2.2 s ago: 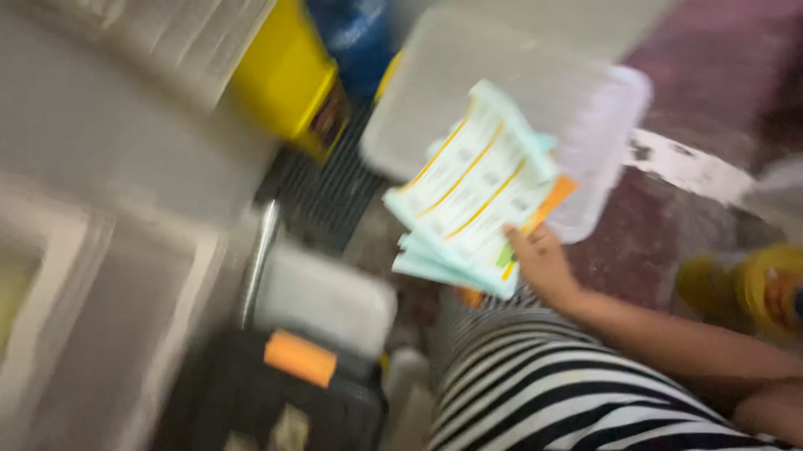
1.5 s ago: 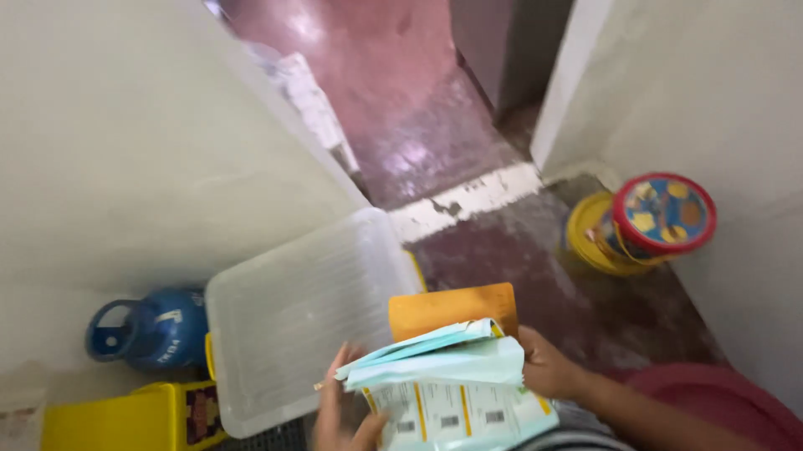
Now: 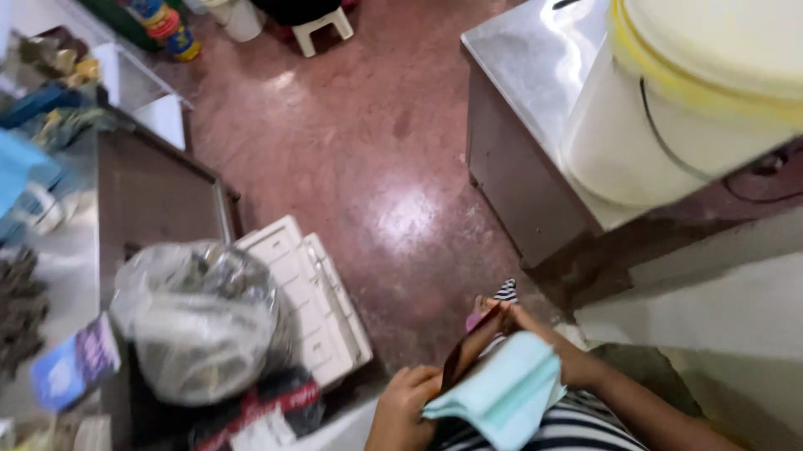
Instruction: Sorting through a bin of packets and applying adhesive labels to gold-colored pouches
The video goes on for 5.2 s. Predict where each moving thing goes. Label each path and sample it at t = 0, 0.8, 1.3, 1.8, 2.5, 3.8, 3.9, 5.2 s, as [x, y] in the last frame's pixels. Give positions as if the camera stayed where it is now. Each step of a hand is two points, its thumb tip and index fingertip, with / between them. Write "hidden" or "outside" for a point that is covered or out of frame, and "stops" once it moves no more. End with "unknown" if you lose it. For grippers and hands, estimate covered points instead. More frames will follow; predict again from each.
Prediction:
pale blue sheet of barcode labels: [499, 391] [351, 87] outside outside outside outside outside outside
stack of gold pouches: [474, 345] [348, 58] outside outside hidden outside outside outside
left hand: [433, 408]/[453, 380] [319, 174]/[344, 150] [341, 26]/[350, 23] outside outside [536, 23]/[577, 28] [535, 36]/[578, 33] outside
right hand: [514, 357]/[488, 302] [370, 62]/[354, 85] [425, 48]/[420, 58] outside outside outside outside [546, 1]/[548, 21]

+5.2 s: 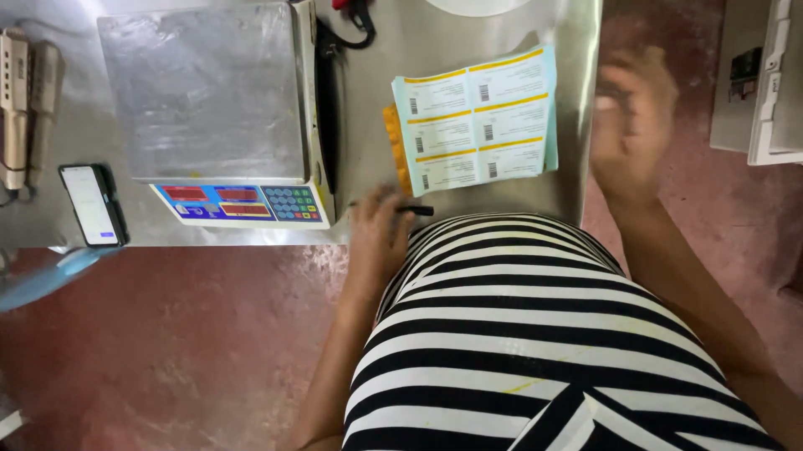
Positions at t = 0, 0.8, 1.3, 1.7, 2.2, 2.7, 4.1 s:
pale blue sheet of barcode labels: [474, 121] [501, 132] [521, 124] [705, 146] [546, 133] [573, 109] [377, 163]
stack of pale blue logo sticker sheets: hidden [497, 137] [516, 121] [522, 136] [529, 154] [552, 121] [382, 189]
stack of gold pouches: [397, 145] [397, 145] [397, 145] [397, 145] [455, 151] [445, 150] [504, 115]
single gold pouch: hidden hidden hidden [479, 139] [467, 152] [455, 147] [514, 115]
black marker pen: [404, 209] [388, 207] [410, 207] [376, 173] [347, 185] stops
left hand: [409, 214]/[402, 192] [455, 201]/[463, 185] [419, 214]/[422, 197] [376, 185]/[365, 178] [426, 167]/[401, 129] [402, 152]/[387, 112] [354, 196]/[338, 167]
right hand: [601, 99]/[601, 74] [509, 101]/[528, 81] [550, 113]/[552, 87] [750, 109]/[733, 94] [581, 125]/[559, 108] [593, 113]/[584, 105] [470, 159]/[464, 142]

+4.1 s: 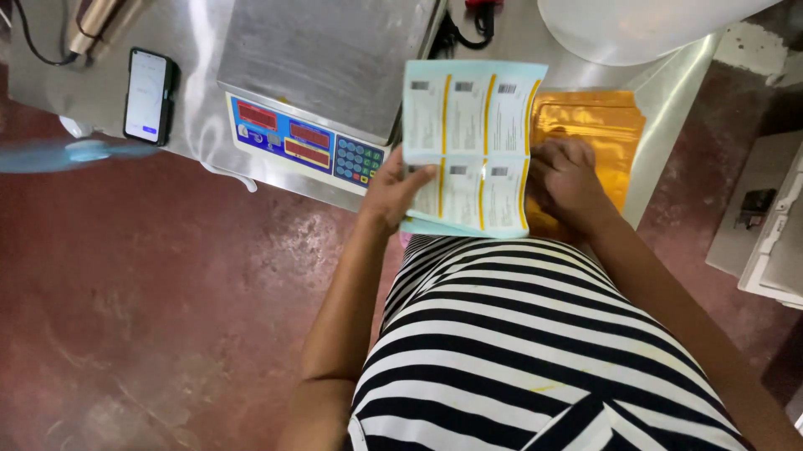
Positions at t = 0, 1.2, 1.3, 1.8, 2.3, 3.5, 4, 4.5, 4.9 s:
pale blue sheet of barcode labels: [469, 148] [475, 150] [476, 152] [473, 146] [504, 138] [469, 146] [495, 107] [500, 99] [500, 99]
stack of pale blue logo sticker sheets: [458, 175] hidden hidden hidden [477, 173] stops
stack of gold pouches: [587, 150] [588, 168] stops
single gold pouch: [587, 157] [586, 178] stops
white barcode label: hidden hidden hidden hidden hidden [494, 181] [382, 140] [498, 167] [547, 171]
left hand: [437, 171]/[429, 140] [466, 198]/[477, 184] [465, 198]/[476, 183] [449, 194]/[457, 187] [478, 185]/[478, 178] [502, 191]/[499, 184] [373, 164]/[374, 158] [480, 181]/[475, 182] [529, 183]/[524, 182]
right hand: [534, 182]/[534, 164] [509, 118]/[513, 90] [510, 117]/[513, 87] [523, 101]/[533, 95] [581, 113]/[586, 112] [529, 174]/[533, 164] [562, 130]/[566, 124] [597, 147]/[604, 136] [590, 230]/[588, 204]

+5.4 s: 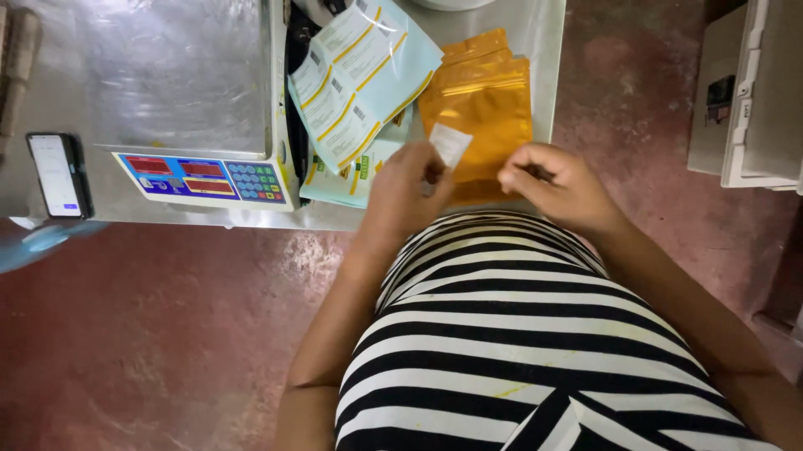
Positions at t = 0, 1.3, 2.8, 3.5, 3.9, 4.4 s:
white barcode label: [447, 147] [487, 140] [483, 113] stops
left hand: [451, 173]/[436, 174] [457, 134]/[446, 130] [448, 113]/[435, 125] stops
right hand: [502, 175]/[500, 177] [518, 146]/[521, 145] [518, 108]/[522, 113] stops

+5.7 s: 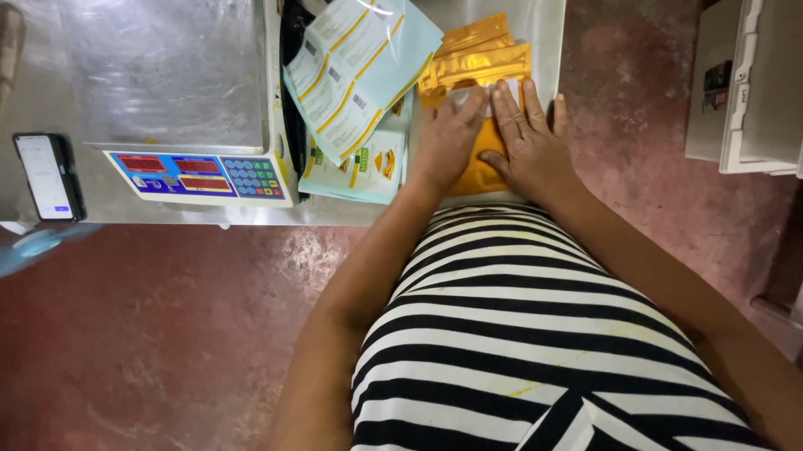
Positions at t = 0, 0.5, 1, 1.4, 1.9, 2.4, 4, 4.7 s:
stack of gold pouches: [474, 38] [474, 38] [474, 38] [474, 38] [474, 38] [474, 38] [471, 107] [478, 107]
single gold pouch: [484, 123] [484, 123] [487, 121] [496, 118] [501, 122] [486, 117] [194, 73] [197, 91]
white barcode label: [484, 99] [480, 103] [485, 101] [497, 98] [496, 99] [484, 98] [169, 44] [170, 66]
left hand: [465, 124]/[483, 96] [451, 141]/[463, 123] [449, 151]/[471, 121] [459, 145]/[465, 136] [464, 155]/[471, 141] [466, 138]/[456, 94] [182, 116]/[174, 120] [403, 109]/[370, 67]
right hand: [474, 159]/[495, 95] [469, 169]/[475, 109] [550, 132]/[546, 97] [442, 152]/[428, 99] [505, 137]/[532, 72] [535, 142]/[564, 97] [525, 119]/[519, 113] [510, 137]/[506, 123]

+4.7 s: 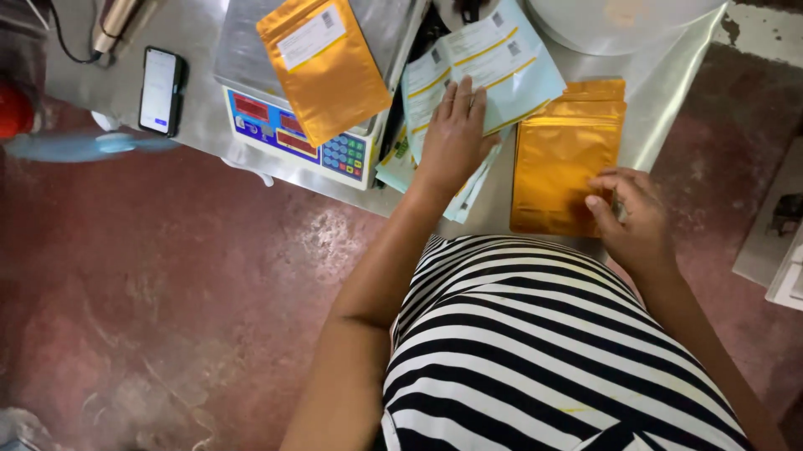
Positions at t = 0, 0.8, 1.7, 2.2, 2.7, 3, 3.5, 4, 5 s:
white barcode label: [311, 38] [311, 37] [316, 34] [334, 32] [315, 40] stops
white barcode label: hidden hidden hidden hidden hidden [448, 137] [450, 128] [438, 119] [381, 158]
left hand: [495, 140]/[482, 93] [344, 60]/[331, 38] [329, 34]/[320, 40] [330, 17]/[326, 48] [393, 82]/[385, 77] [462, 197]/[455, 195] [458, 158]/[458, 147] [468, 150]/[452, 147] [357, 165]/[361, 159]
right hand: [593, 200]/[594, 185] [587, 199]/[587, 185] [581, 192]/[583, 179] [581, 182]/[587, 174] [576, 150]/[579, 145] [544, 124]/[545, 122] [489, 129]/[493, 139] [476, 147]/[479, 145] [489, 138]/[489, 139]

